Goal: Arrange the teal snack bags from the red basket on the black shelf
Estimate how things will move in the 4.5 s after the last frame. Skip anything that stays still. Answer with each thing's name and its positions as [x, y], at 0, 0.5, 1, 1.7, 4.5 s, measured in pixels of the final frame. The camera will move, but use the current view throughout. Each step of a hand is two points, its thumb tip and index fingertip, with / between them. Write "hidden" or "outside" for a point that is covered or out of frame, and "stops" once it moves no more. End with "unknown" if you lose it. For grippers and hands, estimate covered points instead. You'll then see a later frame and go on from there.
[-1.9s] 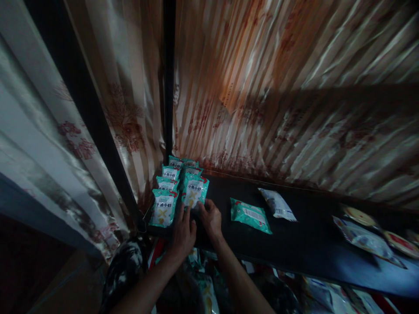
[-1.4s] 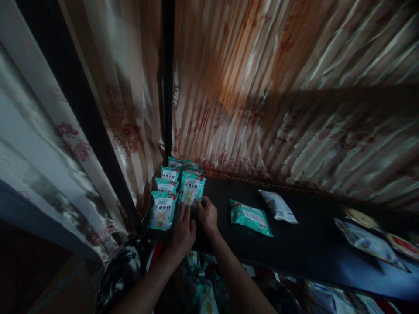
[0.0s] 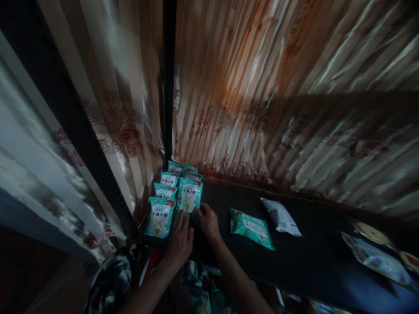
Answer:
left hand: [189, 229]/[188, 215] [190, 232]/[191, 217] [190, 231]/[190, 216] [191, 230]/[190, 215] [187, 242]/[195, 235]
right hand: [197, 209]/[195, 206] [197, 205]/[195, 205] [196, 205]/[195, 205] [193, 200]/[195, 195] unknown

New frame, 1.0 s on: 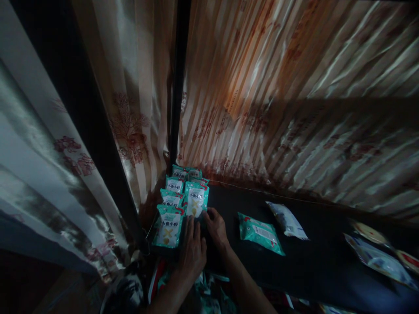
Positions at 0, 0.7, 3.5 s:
left hand: [200, 239]/[199, 223] [201, 237]/[199, 222] [197, 250]/[205, 243]
right hand: [205, 211]/[203, 211] [201, 206]/[202, 200] unknown

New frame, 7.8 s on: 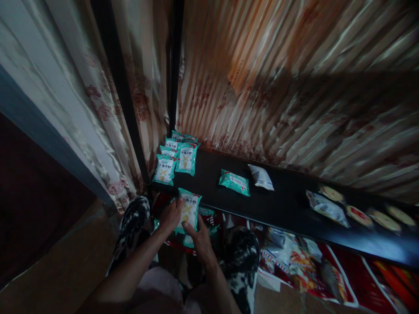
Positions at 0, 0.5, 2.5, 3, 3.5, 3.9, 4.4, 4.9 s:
teal snack bag: [188, 211] [190, 208] [188, 206] [186, 210] [186, 211] [193, 206] [190, 202] [192, 200]
left hand: [180, 198]/[183, 204] [182, 198]/[182, 198] [190, 202]/[190, 199] [183, 199]/[185, 198] unknown
right hand: [186, 222]/[189, 209] [188, 222]/[197, 206] [184, 233]/[190, 209] [200, 213]/[203, 204] [197, 209]/[191, 210] [204, 206]/[199, 205] [199, 213]/[197, 204] [201, 211]/[199, 203]

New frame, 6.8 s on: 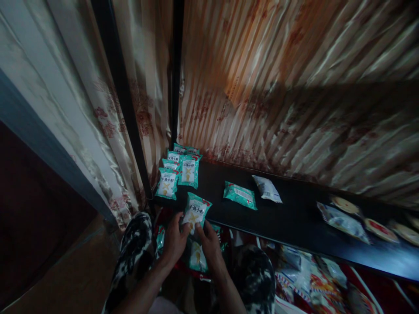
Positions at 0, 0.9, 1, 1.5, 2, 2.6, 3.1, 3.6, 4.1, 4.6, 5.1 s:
teal snack bag: [195, 213] [196, 193] [198, 191] [194, 180] [191, 177] [190, 175] [190, 175] [190, 175] [190, 175] [188, 178] [188, 178]
left hand: [186, 224]/[184, 214] [189, 210]/[188, 195] [190, 209]/[189, 193] [190, 203]/[190, 187] [190, 202]/[189, 186] [189, 200]/[189, 184] [189, 199]/[188, 183] [189, 199]/[188, 183] [190, 200]/[189, 184] [193, 216]/[199, 200] [191, 248]/[199, 243]
right hand: [198, 223]/[196, 216] [199, 199]/[198, 196] [199, 197]/[198, 194] [196, 186]/[197, 183] [194, 183]/[195, 180] [192, 181]/[193, 178] [192, 181]/[195, 177] [193, 181]/[196, 177] [194, 183]/[199, 179] [201, 196]/[203, 192] [203, 243]/[199, 238]

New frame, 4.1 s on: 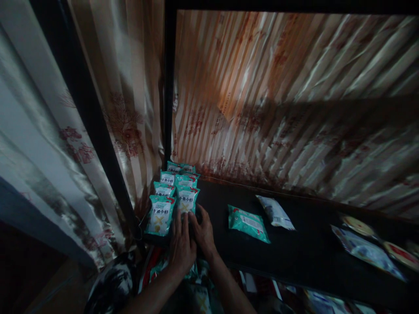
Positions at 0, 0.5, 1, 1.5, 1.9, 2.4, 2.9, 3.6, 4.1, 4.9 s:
teal snack bag: hidden hidden hidden hidden [193, 311] outside outside [197, 313] [204, 310] [201, 312]
left hand: [188, 237]/[187, 214] [193, 262]/[199, 237] [193, 312]/[202, 300] outside/[192, 301] outside/[193, 302] outside outside outside outside/[196, 313] outside/[192, 310]
right hand: [193, 213]/[197, 205] [203, 232]/[203, 224] [208, 300]/[202, 291] outside/[192, 313] [201, 313]/[199, 304] outside/[204, 311] unknown

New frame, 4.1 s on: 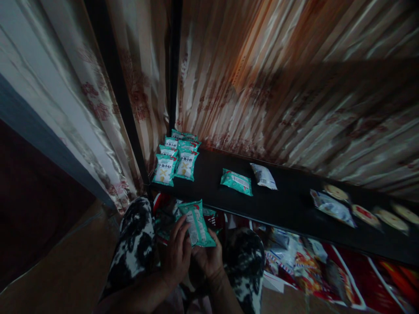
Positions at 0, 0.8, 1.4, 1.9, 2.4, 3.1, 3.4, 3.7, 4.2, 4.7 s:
teal snack bag: [196, 224] [194, 226] [194, 226] [192, 224] [191, 222] [184, 221] [186, 226] [192, 222] [201, 209] [202, 197]
left hand: [187, 239]/[190, 224] [184, 232]/[188, 223] [182, 232]/[189, 220] [187, 232]/[186, 219] [187, 227]/[182, 218] [188, 223]/[184, 220] [188, 226]/[187, 220] [191, 223]/[190, 217] [200, 209]/[197, 206] [199, 200]/[194, 194]
right hand: [207, 228]/[198, 225] [203, 233]/[198, 228] [203, 234]/[199, 227] [202, 232]/[198, 224] [194, 231]/[196, 220] [186, 238]/[190, 222] [196, 229]/[198, 219] [200, 227]/[197, 218] [207, 216]/[206, 205] [205, 206]/[207, 196]

